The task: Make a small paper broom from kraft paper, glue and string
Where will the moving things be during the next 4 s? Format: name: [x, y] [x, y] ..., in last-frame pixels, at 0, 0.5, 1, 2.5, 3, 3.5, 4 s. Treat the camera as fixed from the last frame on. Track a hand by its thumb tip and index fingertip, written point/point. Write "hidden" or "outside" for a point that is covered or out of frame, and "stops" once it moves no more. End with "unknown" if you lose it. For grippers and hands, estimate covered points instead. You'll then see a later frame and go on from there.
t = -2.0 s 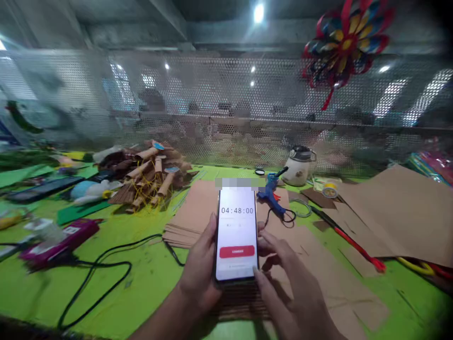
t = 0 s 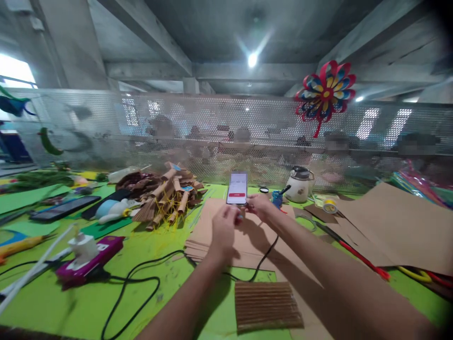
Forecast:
blue hot glue gun: [277, 198] [277, 198] [277, 198] [277, 198] [277, 198] [276, 207] [279, 214]
pleated kraft paper with yellow string: [268, 306] [279, 298] [289, 290] [282, 296] stops
left hand: [237, 208]/[239, 216] [295, 291]/[289, 284] [292, 286]/[288, 283] [289, 309]/[281, 296] [291, 299]/[283, 302] [289, 300]/[282, 300] [289, 303]/[284, 300]

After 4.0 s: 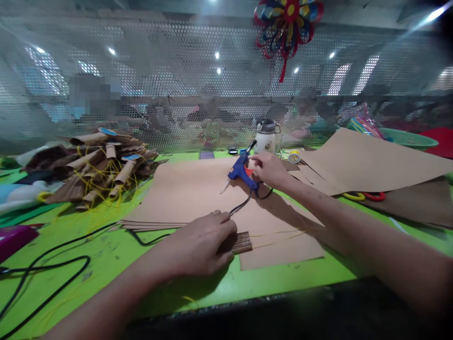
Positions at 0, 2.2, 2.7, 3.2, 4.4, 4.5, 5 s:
blue hot glue gun: [241, 172] hidden [282, 208] [284, 207] [281, 209] [280, 208] [277, 212]
pleated kraft paper with yellow string: [232, 245] [236, 239] stops
left hand: [235, 248]/[232, 246] [236, 240]/[234, 244] [235, 242]/[234, 243] [236, 240]/[233, 243] [234, 240]/[233, 242] [233, 239]/[232, 243] [235, 237]/[233, 242]

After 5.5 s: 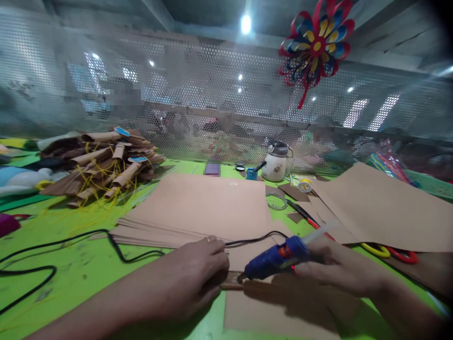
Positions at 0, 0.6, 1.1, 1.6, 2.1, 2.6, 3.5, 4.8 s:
blue hot glue gun: [280, 257] [294, 250] [315, 230] [305, 233] [299, 235] [304, 234] [298, 237] [294, 235]
pleated kraft paper with yellow string: [228, 280] [228, 281] [223, 257] [213, 274] [222, 266] [222, 270] stops
left hand: [225, 281]/[222, 287] [231, 278]/[223, 284] [229, 261]/[229, 264] [233, 262]/[235, 267] [237, 278]/[234, 277] [234, 285]/[234, 277] [234, 279]/[237, 274] [235, 282]/[239, 275]
right hand: [298, 276]/[284, 277] [314, 264]/[308, 280] [335, 244]/[314, 260] [323, 248]/[308, 262] [311, 251]/[304, 268] [320, 250]/[303, 261] [310, 253]/[301, 267] [307, 250]/[299, 265]

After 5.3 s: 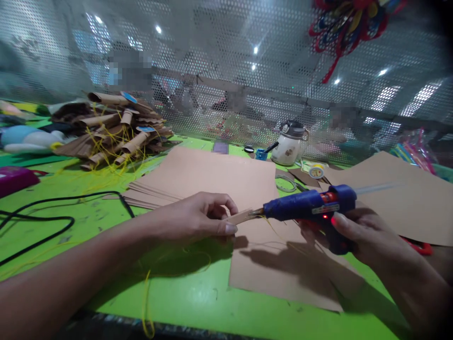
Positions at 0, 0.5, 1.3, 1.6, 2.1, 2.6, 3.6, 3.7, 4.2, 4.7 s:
blue hot glue gun: [316, 206] [300, 202] [299, 195] [290, 195] [289, 196] [302, 188] [300, 196] [300, 198] [298, 205] [298, 203]
pleated kraft paper with yellow string: [226, 223] [215, 237] [219, 236] [220, 235] [221, 235] [223, 231] [215, 222] [214, 221] [217, 224] [217, 225]
left hand: [243, 230]/[238, 227] [243, 211]/[234, 209] [244, 208]/[235, 210] [245, 207]/[234, 209] [248, 208]/[234, 210] [246, 209]/[236, 211] [240, 201]/[239, 216] [243, 212]/[238, 224] [243, 218]/[240, 226] [245, 218]/[240, 230]
right hand: [329, 218]/[311, 229] [304, 213]/[286, 230] [308, 201]/[283, 212] [299, 204]/[276, 217] [296, 203]/[274, 218] [310, 196]/[284, 202] [307, 202]/[288, 224] [305, 206]/[290, 230] [301, 216]/[299, 241] [300, 218]/[297, 240]

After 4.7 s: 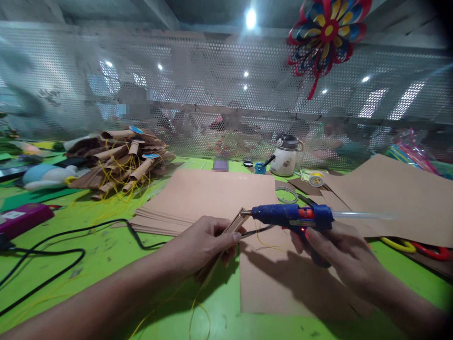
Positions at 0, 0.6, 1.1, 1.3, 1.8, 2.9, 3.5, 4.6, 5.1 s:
pleated kraft paper with yellow string: [222, 246] [222, 246] [221, 246] [221, 246] [218, 249] [220, 247] [221, 252] [217, 255] [218, 257]
left hand: [248, 236]/[245, 249] [250, 233]/[246, 248] [247, 230]/[248, 241] [248, 231]/[246, 247] [244, 230]/[248, 239] [245, 230]/[236, 250] [248, 234]/[242, 236] [243, 225]/[242, 237] [241, 225]/[244, 236]
right hand: [301, 232]/[302, 255] [302, 232]/[304, 255] [305, 231]/[306, 255] [303, 232]/[306, 255] [306, 231]/[305, 252] [301, 239]/[298, 254] [310, 221]/[298, 246] [299, 223]/[295, 251] [298, 223]/[294, 250]

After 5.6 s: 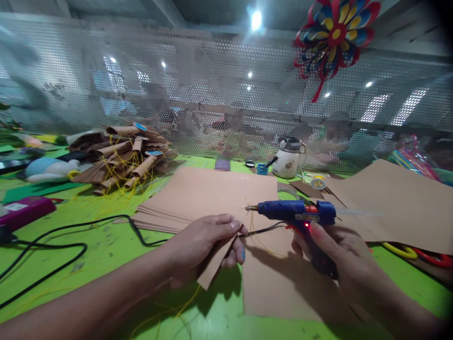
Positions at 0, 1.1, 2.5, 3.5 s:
pleated kraft paper with yellow string: [219, 256] [219, 256] [220, 243] [221, 241]
left hand: [244, 225]/[244, 235] [243, 223]/[245, 237] [237, 218]/[247, 229] [234, 219]/[245, 226]
right hand: [307, 222]/[308, 254] [301, 229]/[300, 261] [316, 223]/[304, 244] [311, 222]/[302, 244]

